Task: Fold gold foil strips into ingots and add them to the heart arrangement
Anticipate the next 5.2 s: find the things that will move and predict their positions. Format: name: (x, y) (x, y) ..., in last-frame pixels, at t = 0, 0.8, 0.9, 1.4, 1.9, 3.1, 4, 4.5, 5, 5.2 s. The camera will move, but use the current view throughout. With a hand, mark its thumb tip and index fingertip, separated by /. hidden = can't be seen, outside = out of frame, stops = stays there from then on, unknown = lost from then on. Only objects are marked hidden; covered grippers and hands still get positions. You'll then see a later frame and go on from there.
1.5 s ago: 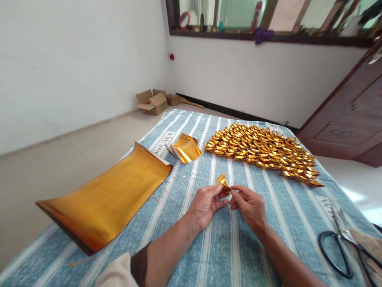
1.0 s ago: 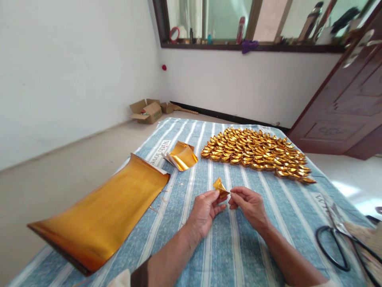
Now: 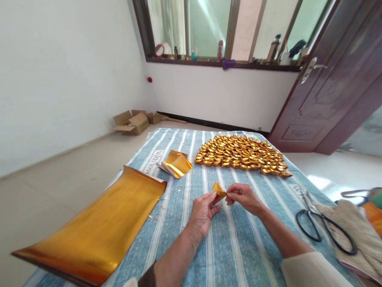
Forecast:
folded gold foil ingot: (219, 192) (225, 201) (225, 201) (222, 198) (216, 196) (217, 195) (217, 195) (218, 195) stops
left hand: (217, 193)/(220, 193) (224, 201)/(225, 197) (223, 201)/(224, 197) (218, 196)/(216, 192) (215, 196)/(212, 192) (216, 197)/(214, 193) (218, 198)/(215, 194) (216, 196)/(211, 192) (215, 194)/(212, 188) (218, 195)/(214, 188)
right hand: (226, 194)/(227, 196) (236, 202)/(233, 205) (235, 203)/(232, 206) (228, 203)/(228, 205) (220, 203)/(216, 200) (221, 203)/(215, 202) (221, 202)/(215, 203) (224, 199)/(225, 194) (228, 197)/(227, 195) (228, 196)/(228, 196)

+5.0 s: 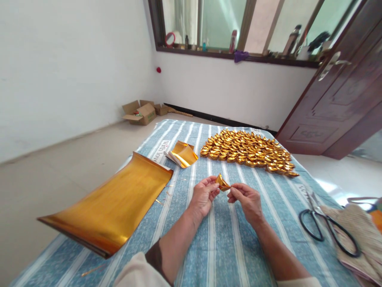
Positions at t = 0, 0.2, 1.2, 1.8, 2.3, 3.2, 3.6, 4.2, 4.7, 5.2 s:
folded gold foil ingot: (223, 183) (223, 184) (229, 187) (252, 172) (259, 165) (259, 165) (259, 165) (258, 165) (259, 169) (261, 168)
left hand: (219, 185)/(216, 179) (222, 186)/(219, 179) (225, 187)/(225, 184) (223, 186)/(224, 185) (223, 185)/(226, 186) (224, 186)/(227, 188) (225, 187)/(227, 189) (226, 187)/(227, 189) (227, 191)/(227, 193) (210, 185)/(212, 181)
right hand: (232, 188)/(231, 187) (233, 187)/(231, 188) (237, 185)/(236, 186) (260, 173)/(257, 173) (267, 167)/(264, 167) (257, 168)/(259, 163) (258, 168)/(258, 164) (259, 168)/(257, 168) (258, 171)/(258, 167) (231, 186)/(230, 188)

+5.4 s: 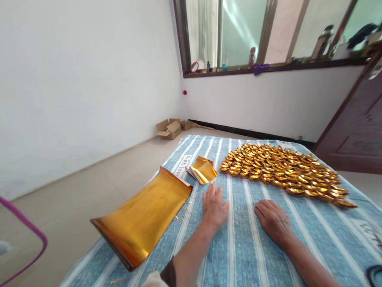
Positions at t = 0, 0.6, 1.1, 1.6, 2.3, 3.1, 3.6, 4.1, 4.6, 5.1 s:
small gold foil sheet: (204, 170) (210, 179) (247, 208) (247, 208) (254, 197) (255, 210) (256, 206) (253, 205) stops
left hand: (226, 203)/(221, 189) (234, 205)/(220, 191) (277, 259)/(268, 236) (230, 206)/(228, 202) (234, 192)/(235, 190) (238, 225)/(241, 224) (241, 212)/(243, 202) (273, 256)/(265, 222) (270, 256)/(263, 219) (269, 251)/(263, 218)
right hand: (257, 208)/(255, 211) (256, 208)/(255, 212) (256, 205)/(258, 208) (260, 205)/(260, 210) (271, 201)/(271, 200) (271, 218)/(269, 219) (268, 210)/(270, 216) (267, 209)/(268, 210) (268, 209)/(269, 207) (267, 208)/(268, 206)

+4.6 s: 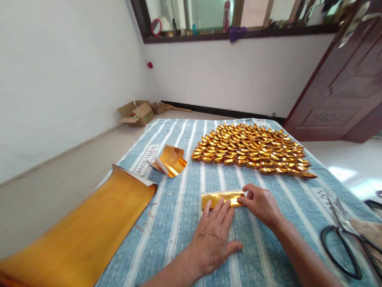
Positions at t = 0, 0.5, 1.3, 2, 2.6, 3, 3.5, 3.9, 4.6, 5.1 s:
left hand: (241, 248)/(235, 210) (240, 243)/(235, 208) (239, 241)/(235, 207) (237, 241)/(233, 208) (237, 238)/(230, 202) (238, 238)/(229, 203) (241, 235)/(229, 202) (241, 237)/(229, 203) (241, 240)/(233, 206) (222, 232)/(222, 210)
right hand: (240, 197)/(242, 194) (240, 196)/(241, 193) (239, 196)/(240, 197) (240, 195)/(239, 198) (229, 190)/(239, 194) (235, 192)/(238, 195) (232, 201)/(230, 194) (243, 201)/(239, 190) (234, 201)/(228, 194) (234, 202)/(228, 194)

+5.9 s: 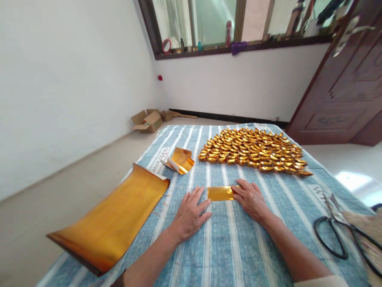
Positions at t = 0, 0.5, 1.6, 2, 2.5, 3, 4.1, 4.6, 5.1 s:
small gold foil sheet: (224, 193) (227, 194) (230, 193) (231, 193) (230, 193) (231, 191) stops
left hand: (208, 213)/(211, 202) (214, 215)/(219, 212) (219, 207)/(219, 209) (222, 205)/(219, 209) (219, 203)/(220, 207) (218, 202)/(221, 205) (221, 206)/(227, 202) (233, 222)/(230, 203) (233, 224)/(229, 205)
right hand: (236, 194)/(231, 188) (239, 191)/(237, 183) (222, 206)/(224, 208) (224, 205)/(226, 211) (226, 206)/(227, 213) (227, 201)/(227, 209) (228, 197)/(230, 206) stops

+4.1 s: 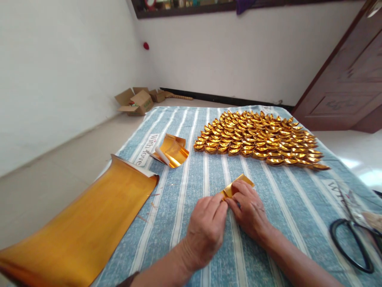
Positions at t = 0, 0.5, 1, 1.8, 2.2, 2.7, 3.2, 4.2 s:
left hand: (223, 212)/(229, 205) (236, 229)/(232, 205) stops

